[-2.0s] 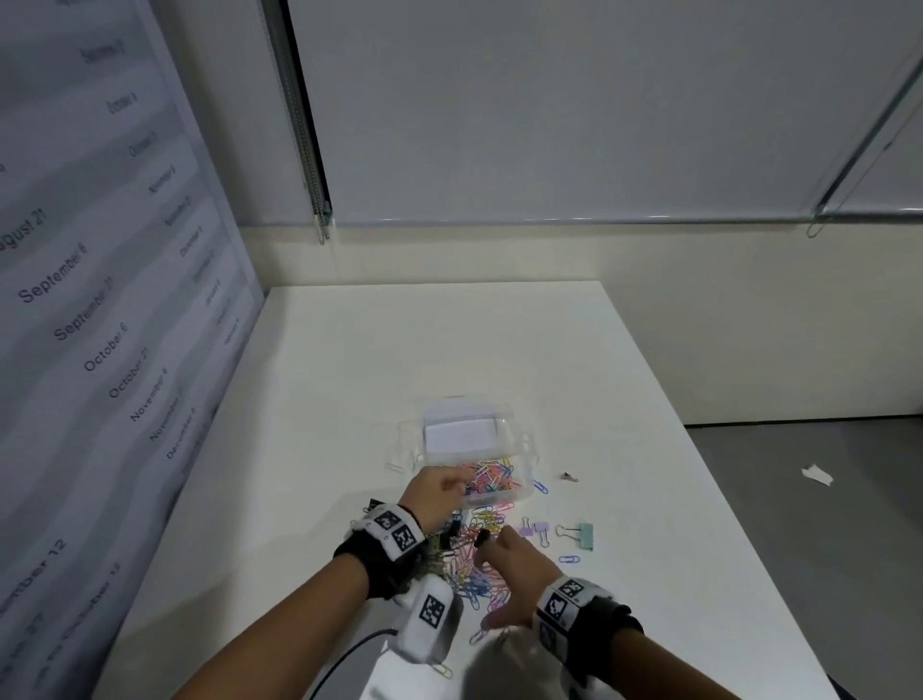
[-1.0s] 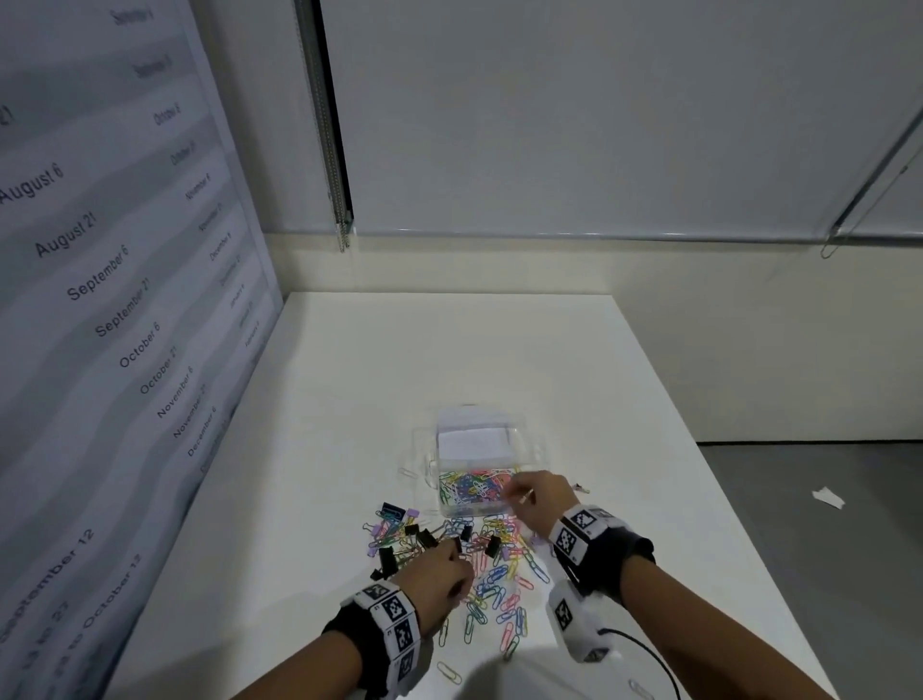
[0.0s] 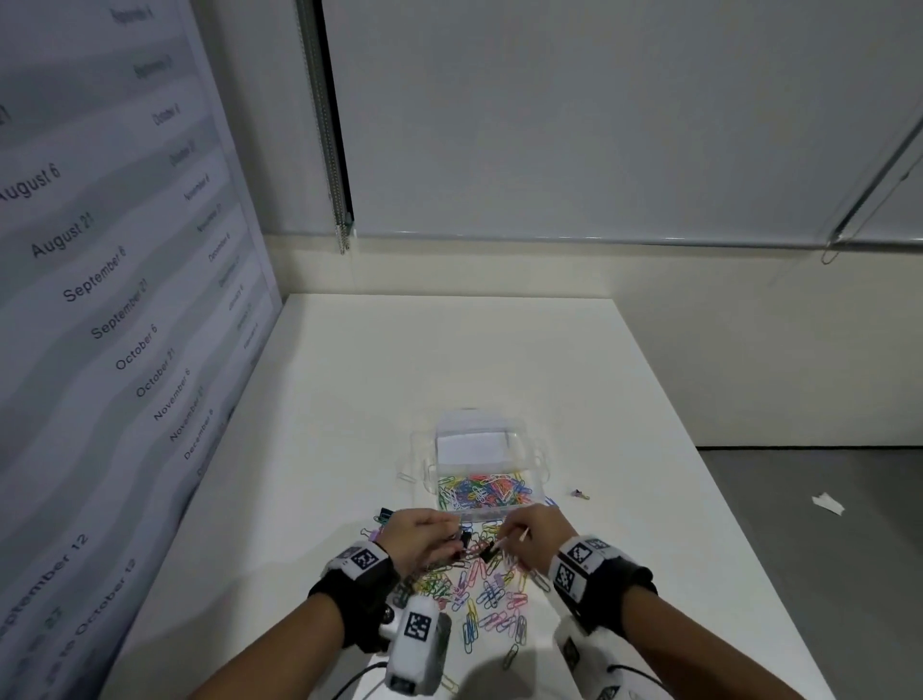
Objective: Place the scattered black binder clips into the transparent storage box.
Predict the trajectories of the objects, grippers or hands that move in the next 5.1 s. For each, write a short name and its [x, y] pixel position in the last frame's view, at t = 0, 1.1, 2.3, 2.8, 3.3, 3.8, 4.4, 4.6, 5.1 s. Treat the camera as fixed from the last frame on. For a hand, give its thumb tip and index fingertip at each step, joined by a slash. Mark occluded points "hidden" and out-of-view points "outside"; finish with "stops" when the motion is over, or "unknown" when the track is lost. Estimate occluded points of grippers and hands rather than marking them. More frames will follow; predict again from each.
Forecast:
black binder clip: [489, 551] [489, 551] [489, 551] [489, 551] [489, 551] [489, 551] [488, 558] [507, 555] [543, 545]
left hand: [454, 532]/[458, 527] [438, 542]/[448, 543] [445, 558]/[465, 570] [459, 530]/[470, 533] [450, 470]/[456, 472] [435, 510]/[449, 509] [452, 553]/[468, 524] [456, 564]/[480, 524] [461, 536]/[473, 522]
right hand: [513, 532]/[498, 539] [489, 494]/[492, 498] [496, 625]/[490, 559] [520, 605]/[510, 584] [522, 577]/[504, 592] [509, 469]/[498, 470] [493, 565]/[504, 556] [511, 562]/[522, 555] [542, 555]/[541, 541]

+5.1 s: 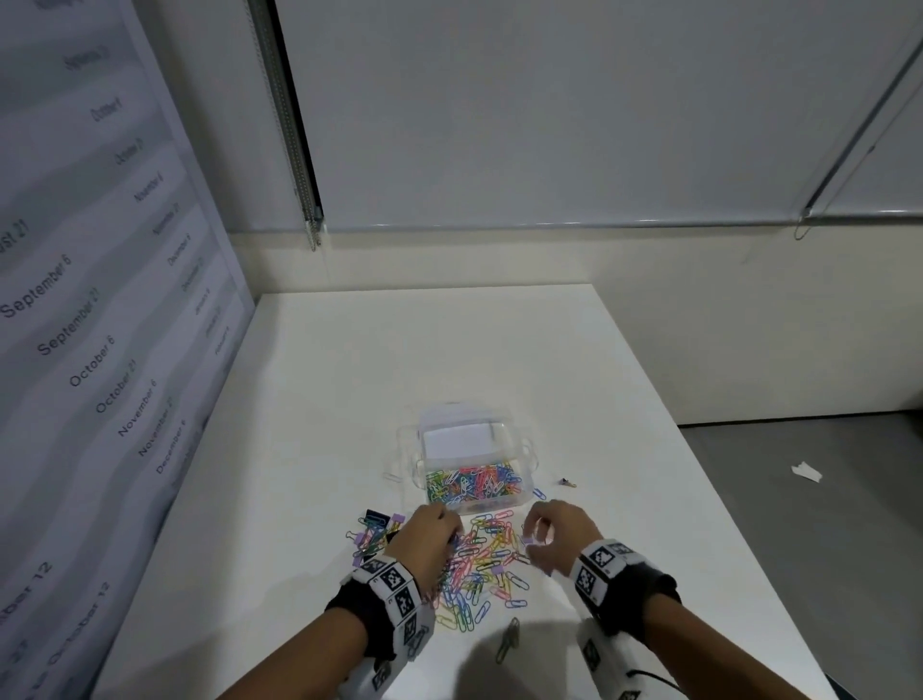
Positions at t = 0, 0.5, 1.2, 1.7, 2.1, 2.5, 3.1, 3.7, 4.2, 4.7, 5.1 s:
black binder clip: [532, 537] [567, 524] stops
small black binder clip: [443, 541] [437, 545] hidden hidden [381, 532] stops
bunch of colored paper clips: [480, 569] [480, 569] [480, 569] [480, 569] [483, 581] [482, 574] [482, 585] [482, 585] [467, 588] [485, 586] [485, 586]
left hand: [449, 533]/[460, 518] [413, 535]/[433, 516] [432, 523]/[427, 521] [422, 555]/[419, 537] [480, 614]/[476, 528] [457, 580]/[461, 555] [445, 533]/[462, 539] [451, 476]/[459, 466] [459, 631]/[463, 545] [459, 594]/[460, 572] [448, 537]/[460, 551]
right hand: [531, 547]/[529, 533] [506, 570]/[505, 570] [489, 551]/[485, 523] [495, 538]/[479, 544] [496, 461]/[483, 450] [492, 609]/[483, 540] [510, 519]/[493, 534] [511, 469]/[487, 474] [480, 627]/[461, 545] [505, 547]/[491, 552] [515, 465]/[491, 470]

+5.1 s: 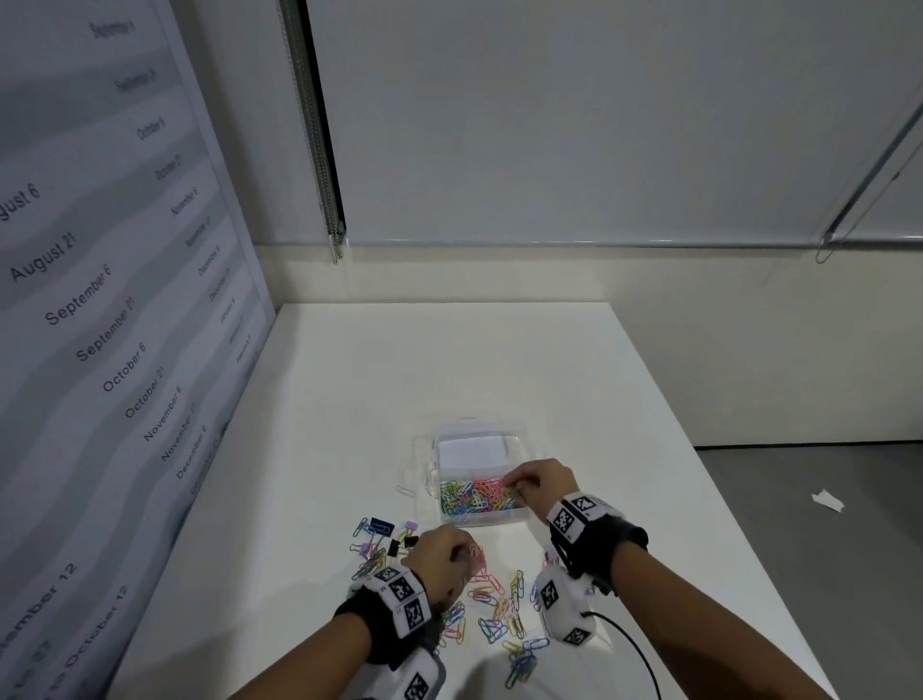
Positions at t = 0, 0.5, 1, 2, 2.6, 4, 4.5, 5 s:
wide black binder clip: hidden hidden [444, 584] hidden hidden [435, 589] [398, 619] hidden
bunch of colored paper clips: [496, 606] [496, 606] [496, 606] [496, 606] [507, 619] [464, 629] [434, 630] [439, 624]
left hand: [461, 554]/[473, 570] [462, 499]/[478, 488] [476, 564]/[486, 538] [470, 571]/[481, 568] [471, 508]/[489, 506] [456, 620]/[461, 552] [421, 636]/[432, 591] [436, 663]/[433, 593]
right hand: [530, 484]/[506, 488] [543, 495]/[516, 492] [507, 641]/[487, 567] [530, 482]/[517, 478] [527, 664]/[500, 604] [497, 631]/[484, 566] [450, 650]/[440, 603] [466, 608]/[451, 609]

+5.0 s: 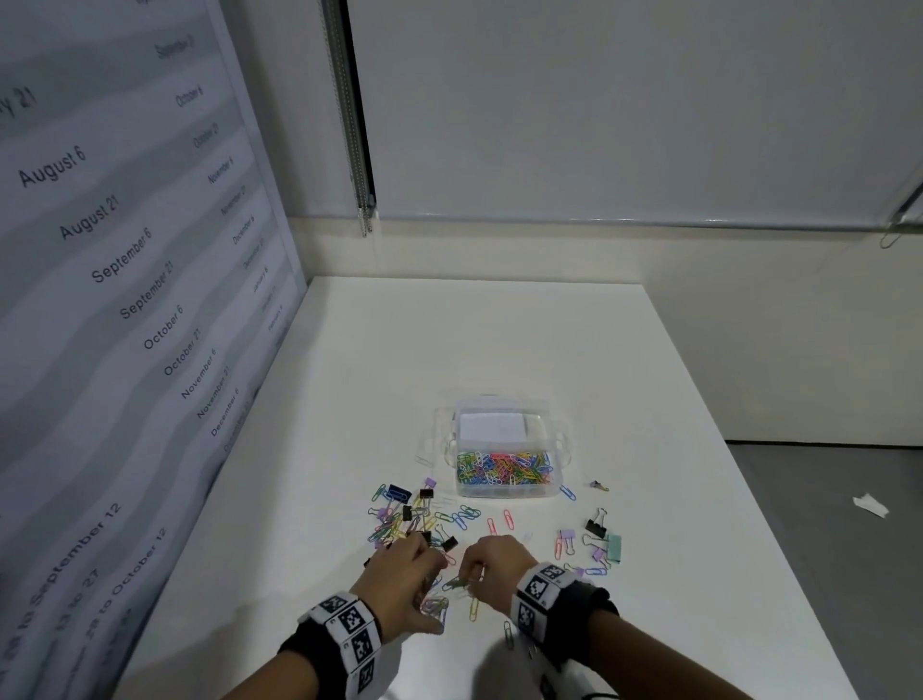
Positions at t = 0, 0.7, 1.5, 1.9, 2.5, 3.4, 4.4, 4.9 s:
bunch of colored paper clips: [450, 589] [518, 594] [518, 594] [500, 595] [508, 573] stops
left hand: [445, 625]/[446, 559] [461, 540]/[466, 544] [491, 495]/[504, 475] [484, 605]/[485, 547] [480, 574]/[492, 562] [471, 560]/[480, 555] [470, 474]/[492, 465] [486, 596]/[490, 555]
right hand: [477, 576]/[462, 576] [545, 462]/[524, 456] [535, 666]/[522, 576] [528, 605]/[521, 602] [531, 470]/[520, 468] [551, 505]/[533, 514] [528, 542]/[505, 518] [527, 579]/[502, 545]

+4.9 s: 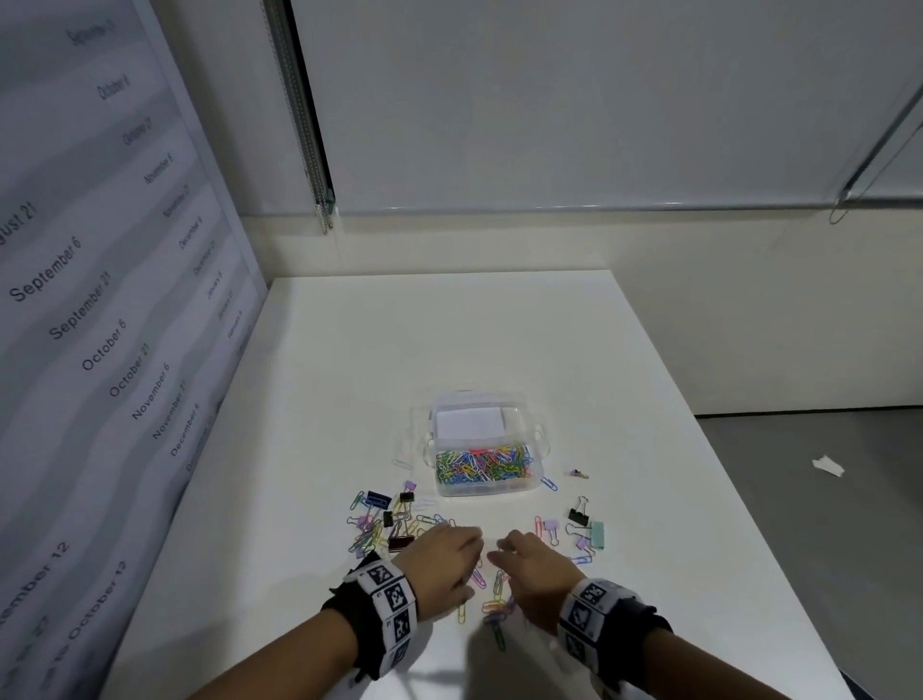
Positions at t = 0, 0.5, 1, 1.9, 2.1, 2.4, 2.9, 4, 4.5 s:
large black binder clip: [366, 563] [366, 563] [366, 563] hidden hidden hidden [392, 594] [384, 553] [384, 553]
bunch of colored paper clips: [489, 587] [488, 608] [485, 581] [478, 473] [485, 472] stops
left hand: [473, 596]/[475, 554] [469, 638]/[470, 559] [468, 566]/[472, 560] [459, 474]/[471, 479] [456, 457]/[464, 451] [444, 498]/[469, 481] [400, 622]/[404, 572] [455, 549]/[457, 559] [457, 476]/[459, 483]
right hand: [514, 575]/[487, 542] [498, 664]/[490, 568] [494, 577]/[494, 568] [516, 472]/[498, 478] [509, 527]/[493, 514] [500, 564]/[475, 545] [478, 619]/[473, 545] [501, 498]/[488, 500] [502, 494]/[477, 492]

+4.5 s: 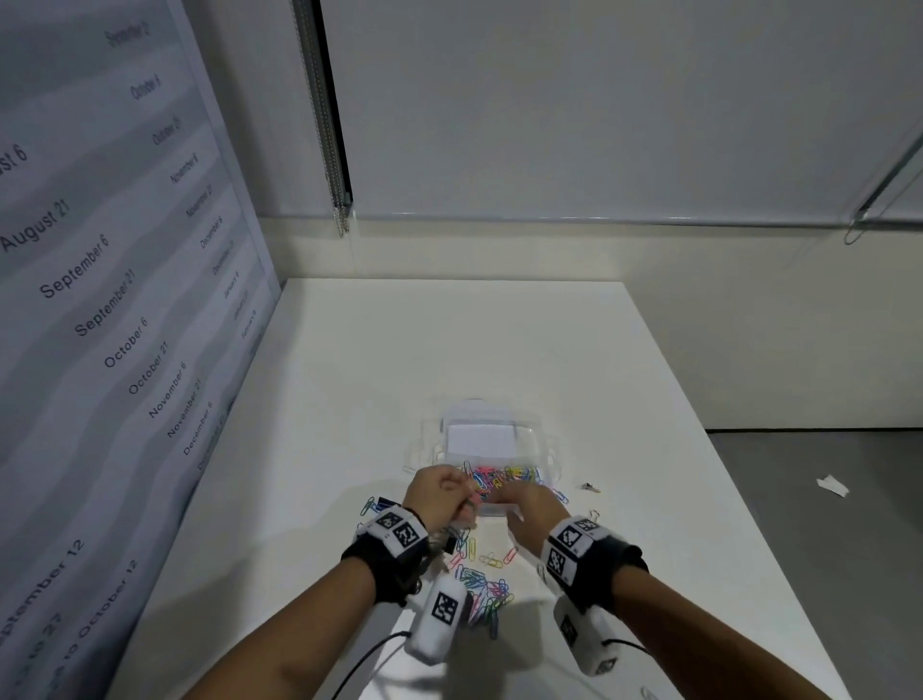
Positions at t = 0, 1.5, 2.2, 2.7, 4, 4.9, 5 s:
left hand: [470, 486]/[472, 493] [478, 568]/[471, 569] [485, 480]/[495, 475] [485, 636]/[472, 574] [461, 589]/[470, 592] [491, 483]/[497, 483] [492, 467]/[498, 470]
right hand: [515, 506]/[489, 502] [528, 507]/[506, 504] [506, 636]/[491, 547] [526, 585]/[509, 588] [522, 568]/[516, 556] [537, 569]/[525, 572] [534, 524]/[523, 527]

